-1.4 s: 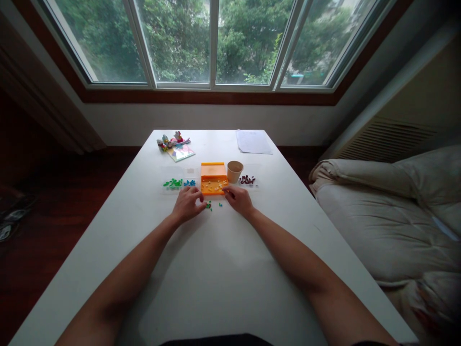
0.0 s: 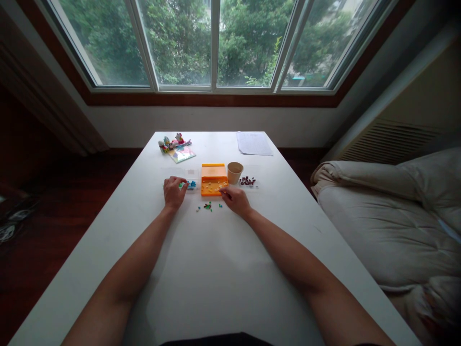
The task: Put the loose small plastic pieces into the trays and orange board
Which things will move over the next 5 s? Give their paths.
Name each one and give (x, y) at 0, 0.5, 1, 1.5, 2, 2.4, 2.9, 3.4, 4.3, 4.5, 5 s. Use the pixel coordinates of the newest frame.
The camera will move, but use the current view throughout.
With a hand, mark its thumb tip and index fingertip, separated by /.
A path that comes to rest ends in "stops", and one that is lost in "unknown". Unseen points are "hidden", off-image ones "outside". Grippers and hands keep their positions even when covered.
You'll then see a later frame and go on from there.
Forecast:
left hand: (187, 183)/(187, 182) (187, 185)/(188, 184) (194, 189)/(195, 190) (195, 190)/(196, 191) (195, 191)/(197, 192) (195, 192)/(197, 193) (193, 207)/(197, 207) (197, 209)/(198, 208) (201, 202)/(201, 202) (200, 211)/(201, 209) (201, 209)/(201, 209)
right hand: (223, 194)/(220, 192) (218, 200)/(215, 200) (214, 208)/(213, 207) (216, 204)/(215, 205) (236, 185)/(233, 185) (248, 180)/(246, 181) (236, 186)/(234, 185) (234, 187)/(232, 186) (229, 191)/(227, 190) stops

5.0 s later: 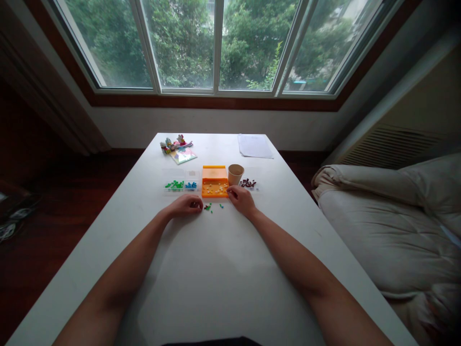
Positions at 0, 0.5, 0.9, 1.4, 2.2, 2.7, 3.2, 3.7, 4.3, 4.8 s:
left hand: (201, 211)/(202, 211) (188, 184)/(188, 182) (192, 189)/(194, 188) (217, 211)/(223, 209) (218, 213)/(220, 212) (192, 185)/(193, 181) (194, 190)/(197, 189) (201, 198)/(204, 197) (200, 197)/(204, 194) (200, 196)/(202, 189)
right hand: (230, 193)/(227, 193) (229, 194)/(226, 193) (228, 195)/(225, 194) (230, 194)/(227, 193) (230, 194)/(227, 193) (230, 194)/(227, 194) (223, 200)/(221, 200) (222, 204)/(217, 204) (245, 185)/(241, 184) (243, 186)/(242, 184)

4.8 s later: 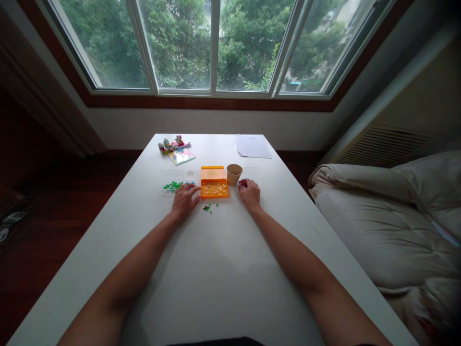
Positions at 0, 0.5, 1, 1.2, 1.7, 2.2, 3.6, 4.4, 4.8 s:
left hand: (199, 197)/(202, 189) (200, 196)/(202, 187) (202, 196)/(204, 190) (202, 195)/(203, 190) (201, 193)/(201, 193) (203, 193)/(202, 192) (193, 190)/(200, 186) (191, 189)/(193, 187) (181, 187)/(182, 182)
right hand: (242, 186)/(241, 184) (238, 183)/(243, 169) (236, 183)/(238, 171) (236, 183)/(238, 171) (235, 183)/(241, 170) (239, 183)/(243, 175) (238, 185)/(238, 184) stops

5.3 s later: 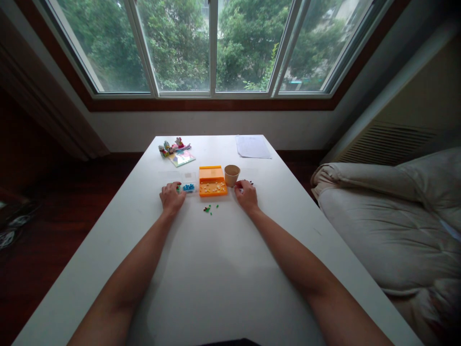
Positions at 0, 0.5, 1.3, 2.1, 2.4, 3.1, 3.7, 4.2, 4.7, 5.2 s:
left hand: (183, 191)/(180, 185) (184, 190)/(185, 188) (184, 189)/(185, 187) (201, 198)/(205, 198) (200, 198)/(203, 198) (206, 204)/(210, 204) (205, 204)/(211, 204) (202, 202)/(207, 202) (201, 201)/(203, 200) (197, 197)/(199, 192)
right hand: (237, 187)/(236, 186) (237, 188)/(236, 187) (238, 188)/(236, 186) (238, 187)/(235, 187) (223, 202)/(221, 202) (219, 206)/(214, 204) (221, 205)/(217, 205) (217, 208)/(212, 206) (216, 208)/(212, 208) (215, 208)/(215, 207)

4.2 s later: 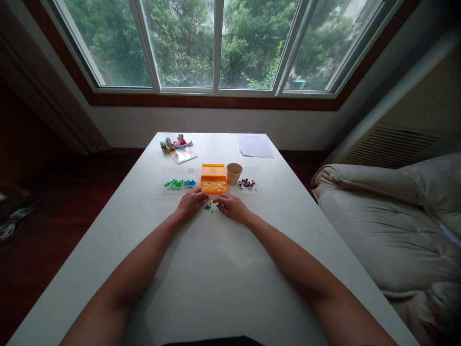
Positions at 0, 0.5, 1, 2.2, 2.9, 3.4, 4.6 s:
left hand: (204, 199)/(209, 199) (203, 198)/(205, 198) (199, 194)/(201, 190) (199, 193)/(202, 187) (198, 194)/(204, 192) (199, 197)/(201, 197) (178, 180)/(178, 180)
right hand: (219, 206)/(214, 204) (218, 207)/(214, 206) (217, 206)/(217, 205) (215, 205)/(215, 207) (219, 184)/(216, 184) (221, 193)/(218, 193) (218, 201)/(216, 202)

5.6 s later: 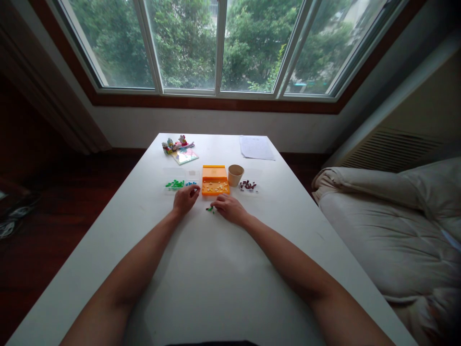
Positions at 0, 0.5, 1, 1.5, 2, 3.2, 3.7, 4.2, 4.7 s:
left hand: (198, 191)/(199, 190) (204, 198)/(206, 198) (210, 205)/(214, 203) (210, 206)/(212, 205) (209, 204)/(211, 204) (201, 191)/(203, 191) (177, 183)/(176, 182) (188, 186)/(189, 185) (192, 190)/(194, 187)
right hand: (217, 207)/(211, 207) (218, 206)/(219, 205) (223, 199)/(223, 200) (234, 193)/(233, 193) (234, 193)/(235, 195) (218, 207)/(217, 207) (212, 212)/(213, 211) (213, 210)/(211, 209) (217, 201)/(215, 202)

